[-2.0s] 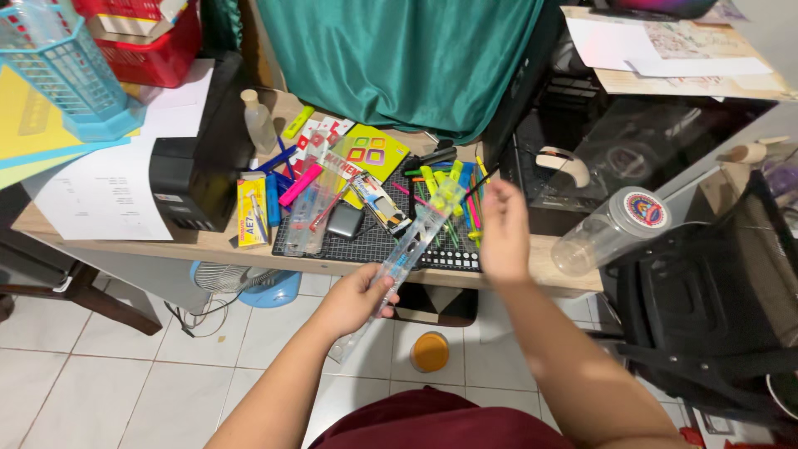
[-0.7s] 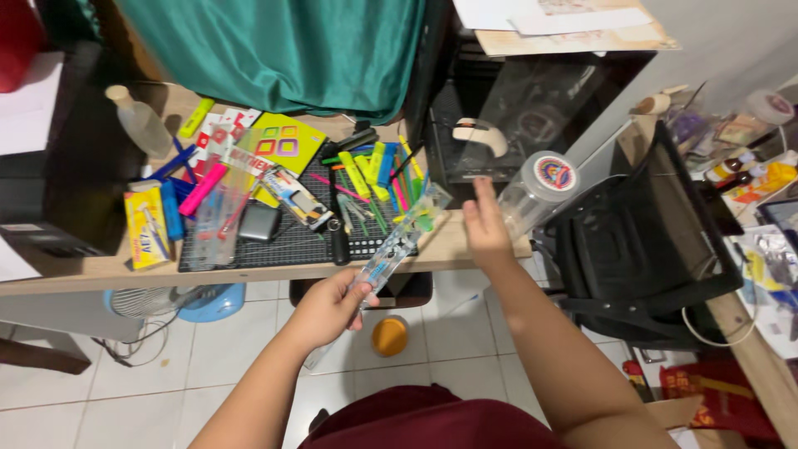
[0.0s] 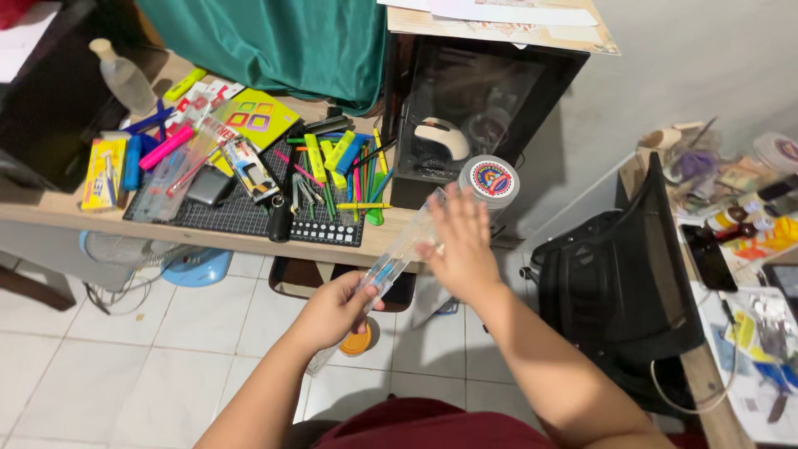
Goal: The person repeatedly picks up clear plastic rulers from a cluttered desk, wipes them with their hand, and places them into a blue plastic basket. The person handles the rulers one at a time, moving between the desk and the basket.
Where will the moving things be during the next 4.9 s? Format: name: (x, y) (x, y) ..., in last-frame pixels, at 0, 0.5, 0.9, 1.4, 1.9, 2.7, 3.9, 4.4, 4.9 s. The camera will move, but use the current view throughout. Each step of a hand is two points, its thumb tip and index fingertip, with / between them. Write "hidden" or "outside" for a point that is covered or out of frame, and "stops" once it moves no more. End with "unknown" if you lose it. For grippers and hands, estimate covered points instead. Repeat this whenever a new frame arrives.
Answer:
clear plastic ruler with blue label: (384, 271) (362, 296) (258, 373) outside outside outside outside outside outside
left hand: (372, 288)/(380, 290) (349, 314)/(358, 310) (249, 410)/(262, 403) outside outside outside outside outside outside
right hand: (414, 245)/(430, 195) (364, 342)/(336, 295) (278, 361)/(266, 286) outside/(61, 419) outside outside outside outside outside

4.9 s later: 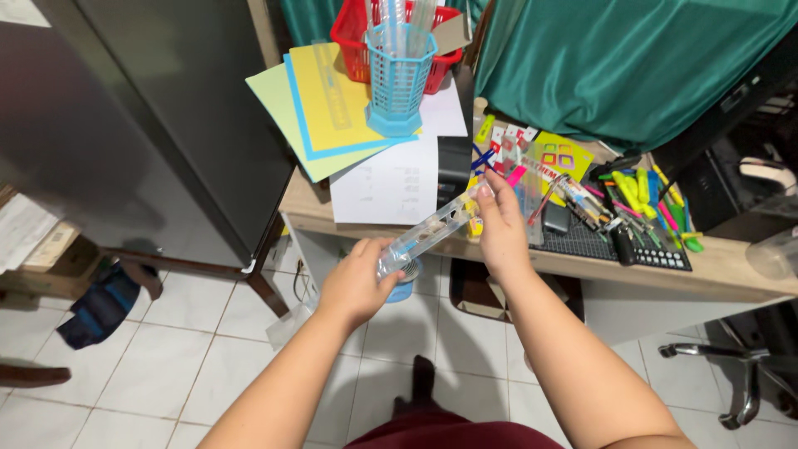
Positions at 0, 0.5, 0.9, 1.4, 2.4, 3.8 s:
clear plastic ruler with blue label: (394, 256) (385, 175) (375, 166) (359, 164) (419, 129) (471, 34)
left hand: (401, 275)/(389, 243) (405, 185)/(395, 154) (409, 159)/(395, 130) (410, 145)/(401, 114) (373, 165)/(381, 169) (385, 123)/(390, 135)
right hand: (483, 191)/(484, 175) (455, 127)/(455, 110) (439, 123)/(438, 102) (434, 130)/(435, 120) (500, 77)/(526, 70) (459, 51)/(455, 60)

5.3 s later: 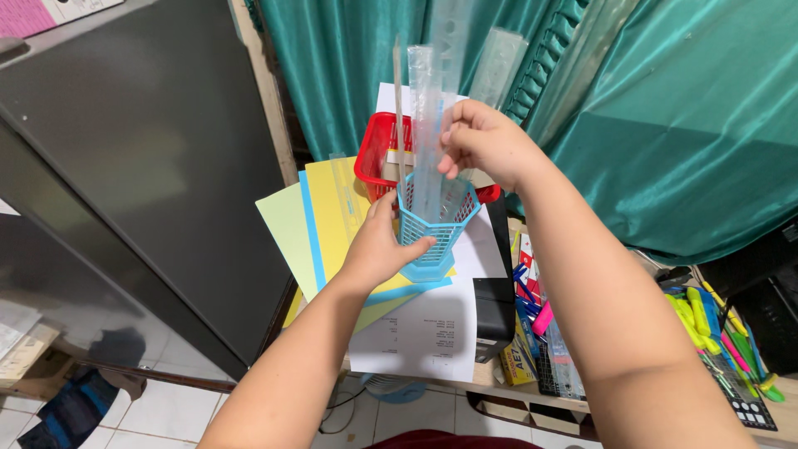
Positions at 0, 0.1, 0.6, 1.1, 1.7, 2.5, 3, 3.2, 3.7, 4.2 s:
clear plastic ruler with blue label: (445, 94) (462, 102) (440, 92) (405, 138) (398, 149) (404, 138) hidden hidden hidden hidden
left hand: (432, 244)/(397, 188) (432, 243)/(398, 187) (434, 245)/(399, 192) (436, 246)/(402, 194) (434, 248)/(395, 194) (429, 266)/(388, 213) (558, 402)/(524, 348) (609, 443)/(573, 386) (614, 374)/(584, 338) (599, 315)/(575, 288)
right hand: (446, 134)/(444, 131) (445, 133)/(441, 126) (408, 169)/(425, 145) (402, 209)/(415, 174) (402, 210)/(420, 179) (500, 240)/(525, 208) (695, 431)/(706, 408) outside/(743, 445) (706, 401)/(709, 376) (644, 315)/(643, 293)

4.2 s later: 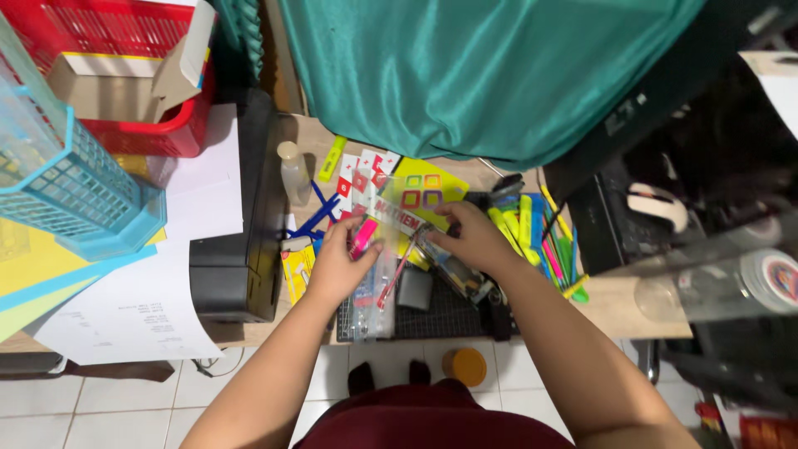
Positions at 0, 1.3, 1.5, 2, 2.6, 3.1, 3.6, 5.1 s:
clear plastic ruler with pink label: (385, 256) (386, 242) (387, 243) (390, 216) (407, 225) (390, 359) outside outside
left hand: (381, 246)/(359, 217) (376, 258)/(350, 247) (375, 262)/(349, 251) (372, 262)/(352, 254) (371, 293)/(362, 295) outside outside outside
right hand: (430, 238)/(439, 211) (397, 219)/(402, 177) (399, 216)/(403, 171) (415, 149)/(420, 140) (435, 175)/(436, 170) (380, 365)/(376, 358) (432, 427)/(430, 427) outside

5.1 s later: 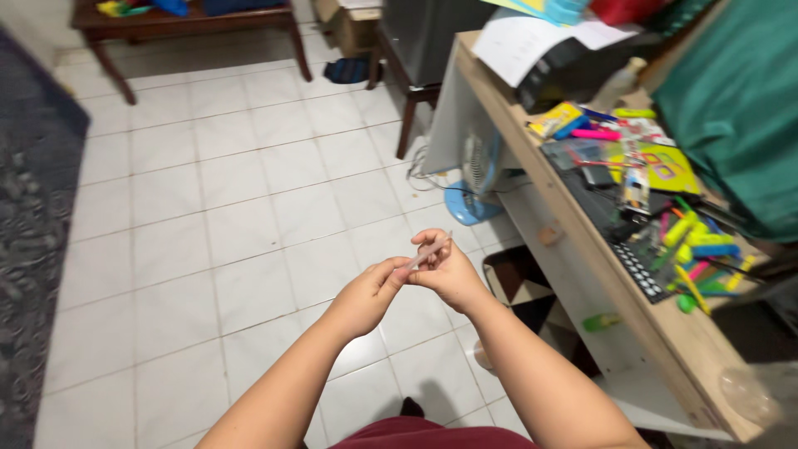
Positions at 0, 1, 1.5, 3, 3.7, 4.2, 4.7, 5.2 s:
clear plastic ruler with pink label: (421, 257) outside outside outside (44, 223) (138, 216) (203, 163) (238, 110)
left hand: (405, 271)/(408, 260) (6, 410)/outside outside outside (28, 236)/(51, 213) (122, 227)/(139, 202) (185, 173)/(195, 154) (220, 112)/(235, 105)
right hand: (404, 276)/(413, 241) (107, 275)/(120, 281) (58, 205)/(72, 212) (31, 156)/(75, 126) (77, 257)/(122, 220) (199, 253)/(249, 237) (301, 195)/(346, 191) (296, 145)/(332, 125)

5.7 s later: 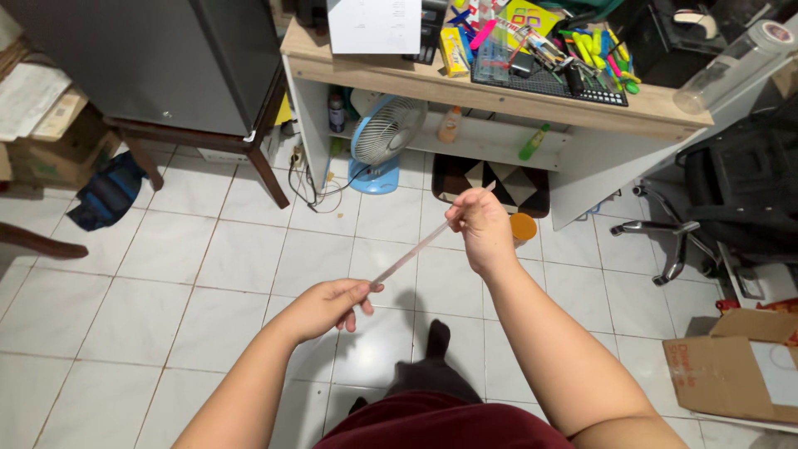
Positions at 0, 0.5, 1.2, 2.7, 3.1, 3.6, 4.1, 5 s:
clear plastic ruler with pink label: (411, 254) (455, 179) (484, 118) (478, 31) (504, 29) (512, 31) (509, 33) (437, 87)
left hand: (367, 288)/(383, 291) (425, 214)/(435, 206) (472, 133)/(473, 140) (465, 38)/(464, 48) (493, 38)/(493, 48) (508, 39)/(505, 51) (500, 49)/(499, 60) (440, 100)/(439, 111)
right hand: (475, 197)/(460, 200) (508, 125)/(495, 131) (528, 62)/(522, 63) (513, 19)/outside (505, 40)/(499, 7) (541, 1)/outside (529, 3)/outside (442, 78)/(422, 74)

